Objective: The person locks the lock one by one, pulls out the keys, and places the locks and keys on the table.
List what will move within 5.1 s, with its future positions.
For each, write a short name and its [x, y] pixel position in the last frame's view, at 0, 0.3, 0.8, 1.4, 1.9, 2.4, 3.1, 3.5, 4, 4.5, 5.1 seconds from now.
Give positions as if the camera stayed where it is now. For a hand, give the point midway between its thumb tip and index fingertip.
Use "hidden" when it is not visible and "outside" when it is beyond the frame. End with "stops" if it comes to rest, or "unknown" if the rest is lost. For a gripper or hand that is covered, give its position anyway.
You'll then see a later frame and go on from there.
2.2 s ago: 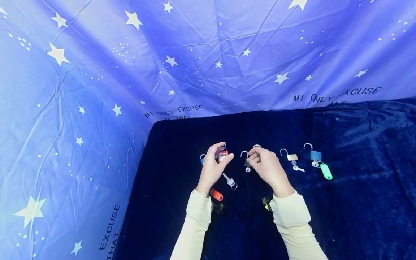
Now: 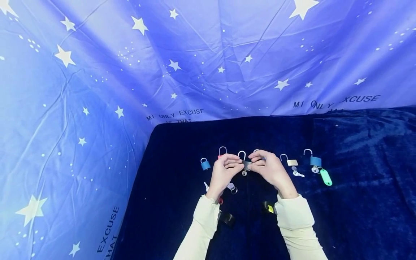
dark gray padlock: [247, 165] [246, 165] [245, 165] [241, 166] [236, 162] [235, 162] [238, 160] stops
left hand: [247, 163] [246, 159] [244, 157] [243, 157] [236, 156] [235, 155] [236, 162] [236, 162] [236, 163] [238, 164] [239, 164]
right hand: [255, 162] [254, 161] [254, 162] [250, 163] [242, 166] [242, 166] [245, 161] stops

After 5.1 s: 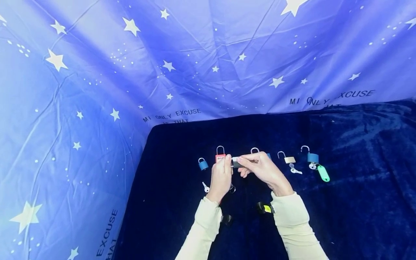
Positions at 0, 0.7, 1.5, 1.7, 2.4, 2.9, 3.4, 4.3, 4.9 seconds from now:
dark gray padlock: [236, 162] [236, 164] [233, 160] [232, 160] [237, 157] [235, 155] [237, 151] stops
left hand: [236, 163] [236, 164] [233, 160] [232, 161] [242, 160] [241, 157] [241, 151] stops
right hand: [242, 162] [239, 163] [240, 159] [246, 161] [251, 158] [247, 161] [243, 165] stops

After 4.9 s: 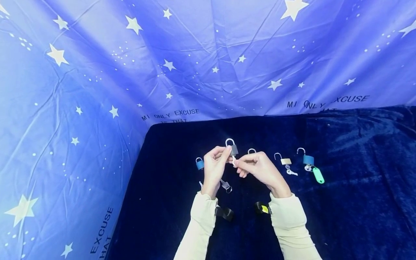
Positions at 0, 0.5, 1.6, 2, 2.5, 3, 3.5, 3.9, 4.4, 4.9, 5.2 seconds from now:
dark gray padlock: [233, 149] [235, 149] [233, 146] [234, 152] [237, 155] [239, 157] stops
small silver key: [234, 160] [235, 161] [238, 165] [239, 168] [240, 172] [241, 174] [242, 175] [245, 178] stops
left hand: [237, 149] [238, 149] [236, 149] [238, 154] [241, 157] [242, 156] [243, 158] [243, 160] [246, 158] [256, 157] [260, 160]
right hand: [240, 166] [242, 166] [245, 171] [247, 174] [249, 180] [251, 181] [252, 182] [256, 176] [269, 164] [277, 159] [275, 161]

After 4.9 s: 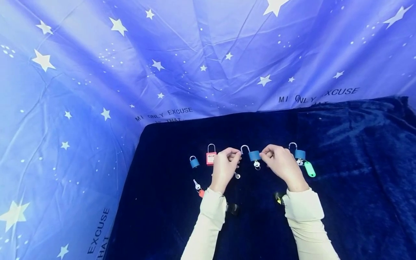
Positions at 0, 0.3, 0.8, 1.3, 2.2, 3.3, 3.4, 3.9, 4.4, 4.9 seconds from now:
large blue padlock: [254, 155] [254, 155] [254, 155] [253, 156] [254, 158] [251, 155] [250, 156] [248, 158] stops
left hand: [247, 154] [251, 157] [254, 157] [256, 159] [255, 158] [247, 149] [247, 148] [248, 148] [247, 148] [247, 153]
right hand: [267, 155] [266, 157] [263, 157] [263, 158] [261, 160] [259, 156] [258, 156] stops

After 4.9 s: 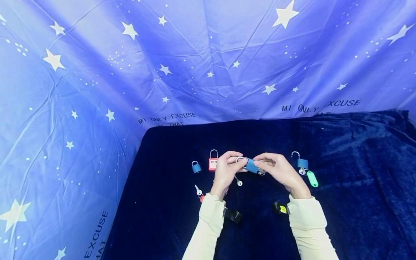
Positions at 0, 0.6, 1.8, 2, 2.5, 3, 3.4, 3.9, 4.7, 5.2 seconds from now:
large blue padlock: [252, 165] [252, 160] [253, 159] [252, 160] [252, 159] [252, 155] [251, 155] [249, 154] [248, 154] [236, 150]
silver key with ring: [261, 172] hidden hidden hidden hidden hidden hidden [258, 160] [254, 164] [253, 164]
left hand: [250, 159] [248, 153] [250, 153] [251, 153] [252, 153] [259, 158] [258, 157] [255, 155] [256, 156] [245, 151]

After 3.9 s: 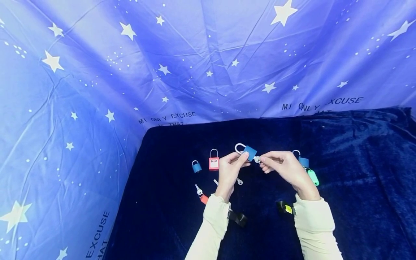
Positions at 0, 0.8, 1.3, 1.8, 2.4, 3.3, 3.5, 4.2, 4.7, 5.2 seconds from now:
large blue padlock: [249, 153] [249, 153] [236, 149] [236, 150] [247, 156] [256, 162] stops
silver key with ring: [257, 160] [254, 163] [252, 163] [253, 163] [256, 172] [258, 179] stops
left hand: [255, 154] [256, 155] [245, 151] [245, 151] [251, 159] [258, 161] [258, 162] [255, 162] [253, 159] [263, 157]
right hand: [265, 160] [261, 166] [262, 167] [262, 168] [264, 175] [267, 183] [268, 183] [270, 182] [278, 163] [291, 159]

